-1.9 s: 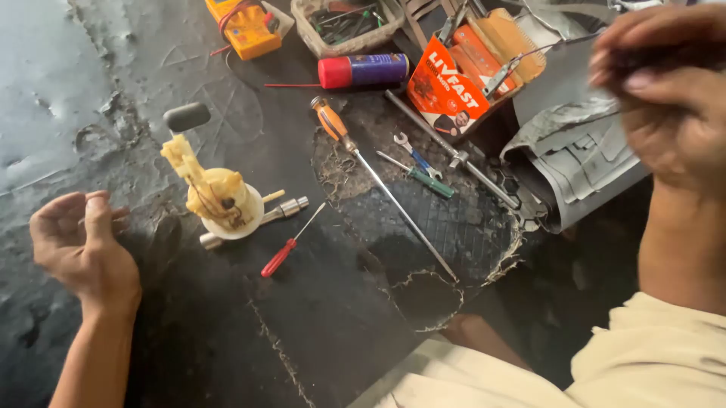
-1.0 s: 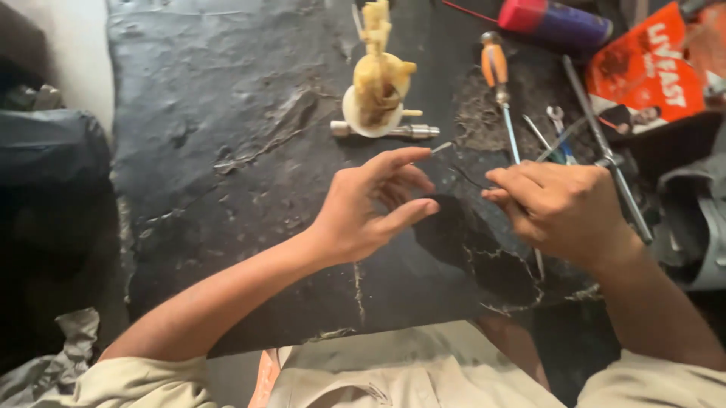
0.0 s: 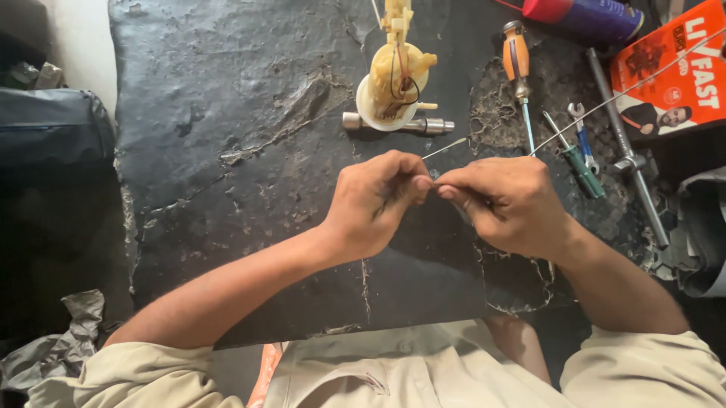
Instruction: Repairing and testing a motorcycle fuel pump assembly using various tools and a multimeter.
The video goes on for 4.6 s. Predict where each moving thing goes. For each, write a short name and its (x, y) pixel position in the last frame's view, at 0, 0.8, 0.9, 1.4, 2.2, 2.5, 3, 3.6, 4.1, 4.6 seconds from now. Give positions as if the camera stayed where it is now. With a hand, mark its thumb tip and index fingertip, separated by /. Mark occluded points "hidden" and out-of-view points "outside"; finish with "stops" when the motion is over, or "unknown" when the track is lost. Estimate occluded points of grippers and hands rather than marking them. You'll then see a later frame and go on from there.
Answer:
yellowish plastic fuel pump assembly: (396, 75) (396, 75) (396, 75) (396, 75) (404, 93) (399, 104) (396, 120) stops
grey-white test wire: (607, 102) (575, 123) (574, 125) (580, 108) (555, 115) (548, 115) (535, 125) (532, 127) (530, 122) (558, 110)
left hand: (417, 175)/(413, 168) (421, 194)/(429, 176) (421, 192)/(428, 175) (394, 143)/(365, 96) (395, 126)/(376, 75) (394, 130)/(368, 88) (404, 155)/(404, 150) (401, 150)/(401, 144) (398, 150)/(404, 135) (396, 160)/(412, 135)
right hand: (448, 191)/(447, 182) (449, 191)/(446, 179) (448, 192)/(446, 180) (458, 160)/(466, 158) (453, 154)/(453, 149) (452, 144)/(452, 142) (442, 153)/(441, 146) (441, 154)/(441, 149) (430, 148)/(435, 146) (422, 151)/(435, 155)

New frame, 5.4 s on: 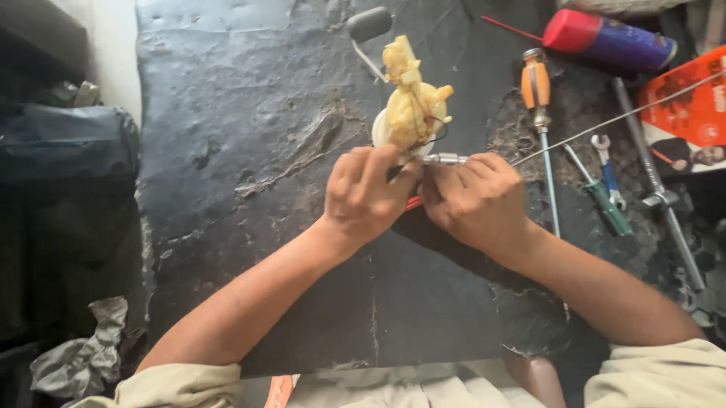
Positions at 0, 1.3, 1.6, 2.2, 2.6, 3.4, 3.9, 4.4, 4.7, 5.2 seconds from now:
yellowish plastic fuel pump assembly: (413, 110) (410, 113) (409, 110) (407, 111) (405, 108) (393, 106) (399, 99) (397, 87) (386, 85) (370, 69)
grey-white test wire: (607, 122) (585, 122) (587, 121) (587, 116) (590, 114) (593, 110) (592, 103) (587, 106) (559, 97) (559, 97)
left hand: (406, 171)/(415, 157) (405, 155)/(384, 95) (407, 157)/(378, 105) (406, 176)/(413, 153) (402, 167)/(410, 150) (389, 172)/(401, 148) (379, 176)/(400, 143) (387, 156)/(407, 126) (393, 158)/(407, 124) (383, 148)/(380, 128)
right hand: (428, 177)/(436, 178) (425, 168)/(436, 168) (425, 167)/(435, 167) (423, 169)/(434, 170) (421, 170)/(431, 170) (421, 175)/(424, 162) (425, 173)/(423, 149) (426, 161)/(428, 143) (564, 175)/(582, 168) outside

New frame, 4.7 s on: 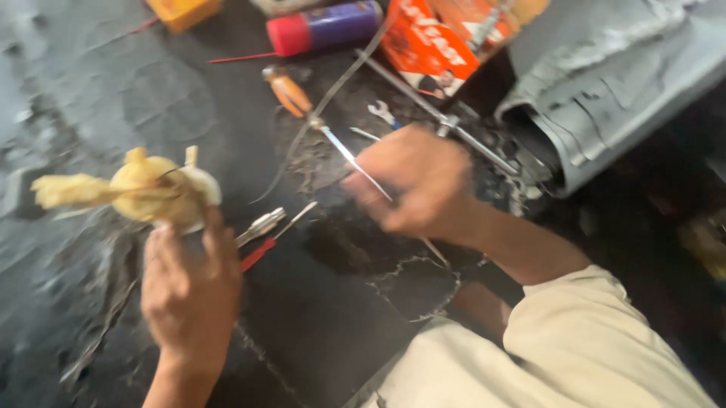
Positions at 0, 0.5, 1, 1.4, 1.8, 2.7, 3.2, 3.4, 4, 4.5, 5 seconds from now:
yellowish plastic fuel pump assembly: (153, 190) (130, 183) (176, 182) (177, 178) (190, 180) (194, 185) stops
purple test wire: hidden hidden hidden (349, 100) (343, 117) (340, 118) (335, 120) (331, 122) (330, 127) (333, 122) (335, 123)
left hand: (228, 233)/(212, 201) (215, 229)/(197, 215) (235, 229)/(214, 197) (233, 222)/(211, 193) (244, 224)/(219, 195) (248, 228)/(219, 200) (250, 229)/(222, 205) (249, 227)/(221, 202) (247, 231)/(222, 205) (253, 233)/(223, 205) (255, 233)/(224, 206)
right hand: (355, 175)/(363, 160) (642, 21)/(608, 5) (374, 114)/(360, 85) (254, 175)/(237, 166) (263, 186)/(238, 177) (253, 188)/(234, 183) (247, 191)/(230, 183) (241, 194)/(215, 184) (242, 193)/(216, 183) (244, 189)/(232, 185) (242, 193)/(229, 184)

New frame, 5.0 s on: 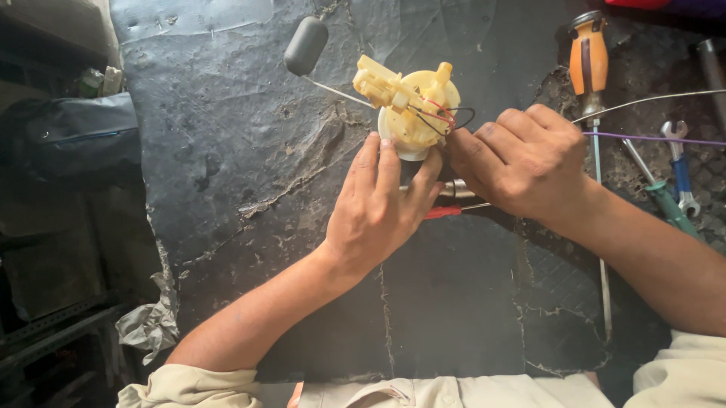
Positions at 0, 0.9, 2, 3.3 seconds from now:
yellowish plastic fuel pump assembly: (416, 108) (392, 124) (412, 120) (412, 109)
purple test wire: (649, 138) (674, 141) (629, 158) (625, 159)
left hand: (434, 185)/(432, 146) (420, 173)/(407, 152) (417, 155)/(383, 93) (419, 150)/(381, 90)
right hand: (457, 141)/(455, 128) (472, 167)/(465, 155) (459, 176)/(459, 163) (449, 166)/(434, 150)

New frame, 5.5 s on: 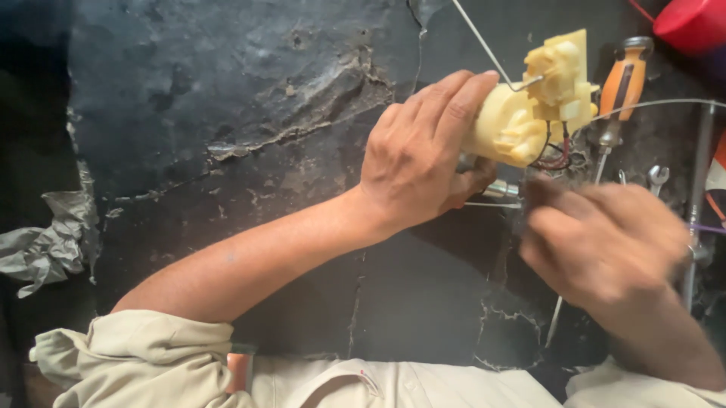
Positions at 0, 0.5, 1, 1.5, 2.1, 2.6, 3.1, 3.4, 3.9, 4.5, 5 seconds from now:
yellowish plastic fuel pump assembly: (520, 116) (523, 112) (552, 110) (551, 91) (545, 112) (591, 200) stops
grey-white test wire: (652, 103) (652, 103) (652, 103) (652, 103) outside outside outside outside outside outside outside
purple test wire: (706, 228) outside outside outside outside outside outside outside stops
left hand: (486, 157)/(479, 78) (475, 159)/(475, 66) (488, 165)/(489, 56) (487, 140)/(477, 50) (479, 149)/(481, 67) (502, 209)/(534, 204) (510, 224)/(508, 215) (524, 229)/(491, 213) (567, 281)/(592, 272) (571, 285)/(541, 295) (561, 244)/(514, 272)

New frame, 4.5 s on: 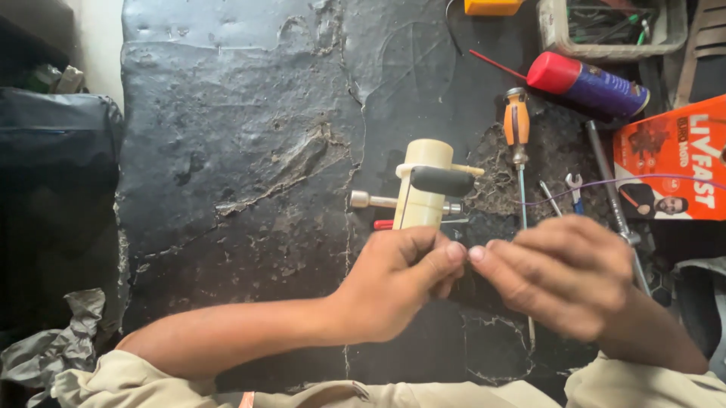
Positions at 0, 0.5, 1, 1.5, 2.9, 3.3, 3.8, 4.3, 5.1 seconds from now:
yellowish plastic fuel pump assembly: (424, 190) (424, 190) (424, 190) (424, 190) (419, 185) (426, 159) (438, 142) (442, 142) (433, 142)
grey-white test wire: (620, 175) (604, 192) (601, 148) (610, 149) (619, 135) (632, 140) (614, 145) (591, 141) (588, 178)
left hand: (463, 254)/(454, 272) (454, 225)/(430, 257) (453, 225)/(426, 253) (443, 254)/(459, 240) (361, 211)/(425, 143) (413, 209)/(431, 136) (424, 184)/(416, 127) (420, 208)/(427, 119) (420, 205)/(419, 117)
right hand: (484, 257)/(478, 248) (490, 236)/(484, 243) (474, 230)/(460, 219) (481, 251)/(483, 247) (522, 175)/(532, 169) (547, 175)/(544, 163) (487, 192)/(484, 182) (461, 200)/(463, 189) (449, 212)/(447, 198)

